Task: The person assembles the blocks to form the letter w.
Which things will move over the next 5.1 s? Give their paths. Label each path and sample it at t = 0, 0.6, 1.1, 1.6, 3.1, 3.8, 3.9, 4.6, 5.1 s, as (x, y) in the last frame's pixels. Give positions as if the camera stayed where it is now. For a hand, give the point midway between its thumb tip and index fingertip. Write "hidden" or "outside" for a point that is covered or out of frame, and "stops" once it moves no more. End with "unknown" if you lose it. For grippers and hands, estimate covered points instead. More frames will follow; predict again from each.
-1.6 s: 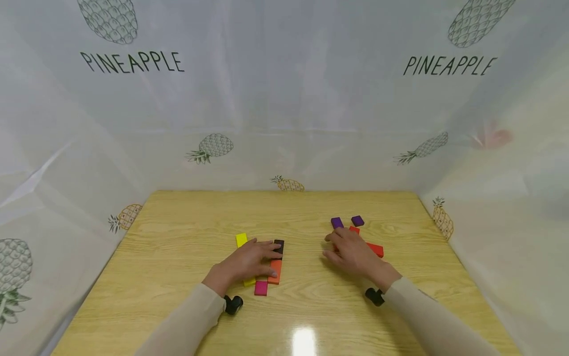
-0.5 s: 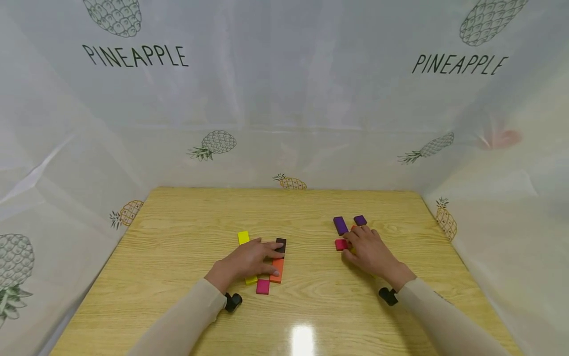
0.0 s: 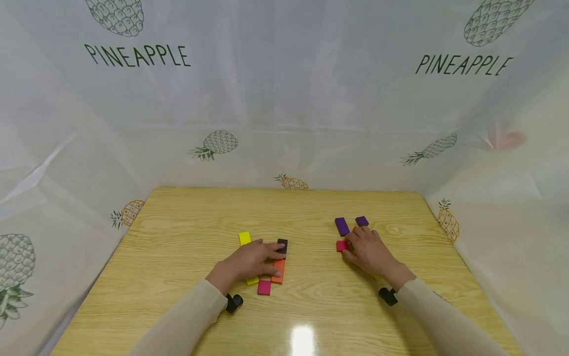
small pink square block: (341, 246) (309, 237) (294, 235) stops
right hand: (348, 251) (316, 239) (299, 238) (296, 239) (299, 238) (324, 230) (330, 229) (352, 228) (347, 228)

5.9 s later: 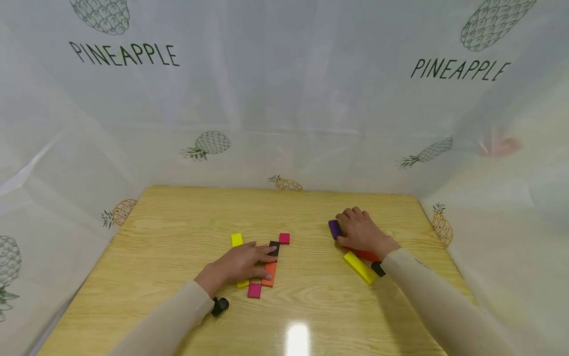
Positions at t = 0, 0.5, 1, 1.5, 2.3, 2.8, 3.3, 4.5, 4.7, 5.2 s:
purple rectangular block: (334, 229) (335, 228) (332, 229) (332, 229) (328, 229) (307, 244) (297, 255) stops
right hand: (340, 230) (337, 232) (336, 232) (337, 233) (333, 233) (311, 248) (300, 259) stops

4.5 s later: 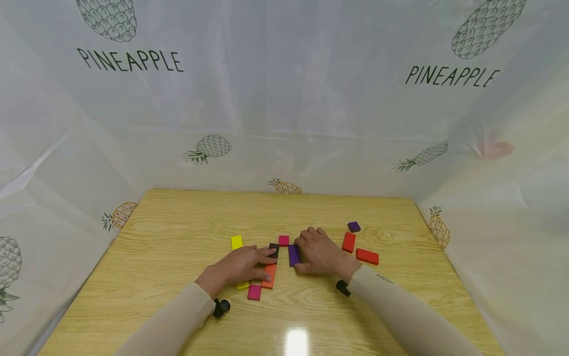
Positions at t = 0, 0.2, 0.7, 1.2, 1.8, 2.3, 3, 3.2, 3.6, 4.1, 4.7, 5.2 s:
red rectangular block: (349, 242) (349, 242) (349, 242) (349, 242) (349, 242) (349, 242) (349, 241) (349, 240) (349, 238) (345, 238) (313, 267) (303, 281)
right hand: (296, 258) (296, 258) (297, 258) (311, 251) (345, 244) (357, 244) (357, 244) (356, 244) (357, 244) (352, 243) (319, 271) (307, 286)

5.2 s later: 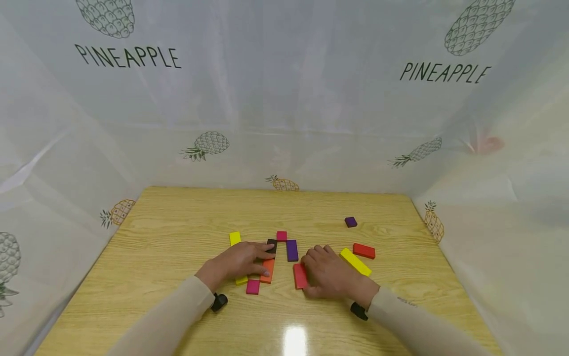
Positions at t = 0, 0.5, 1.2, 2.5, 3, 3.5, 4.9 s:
right hand: (305, 280) (302, 278) (299, 278) (308, 272) (337, 255) (354, 249) (357, 226)

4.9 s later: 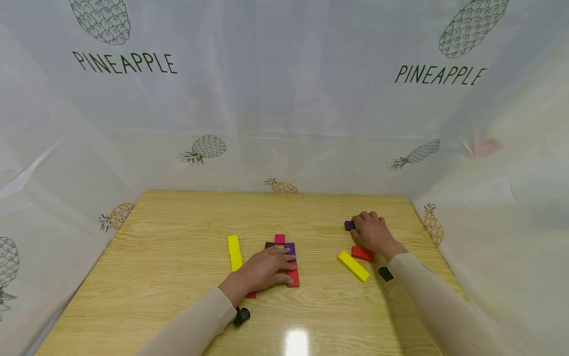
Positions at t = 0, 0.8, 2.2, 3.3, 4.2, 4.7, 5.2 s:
small purple square block: (349, 225) (342, 230) (307, 285) stops
right hand: (356, 229) (347, 235) (312, 290) (309, 294) stops

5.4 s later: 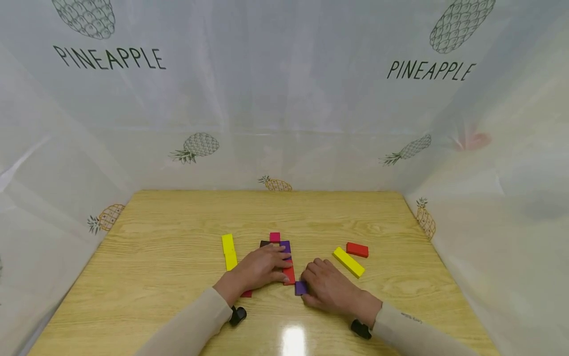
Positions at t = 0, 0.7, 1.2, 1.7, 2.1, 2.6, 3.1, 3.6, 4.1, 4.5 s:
long yellow block: (349, 262) (349, 262) (349, 262) (349, 262) (345, 260) (334, 268) (333, 266) (331, 265) (321, 260) (314, 262)
right hand: (303, 292) (304, 292) (330, 275) (358, 273) (360, 279) (343, 278) (340, 271) (339, 270) (327, 267) (319, 269)

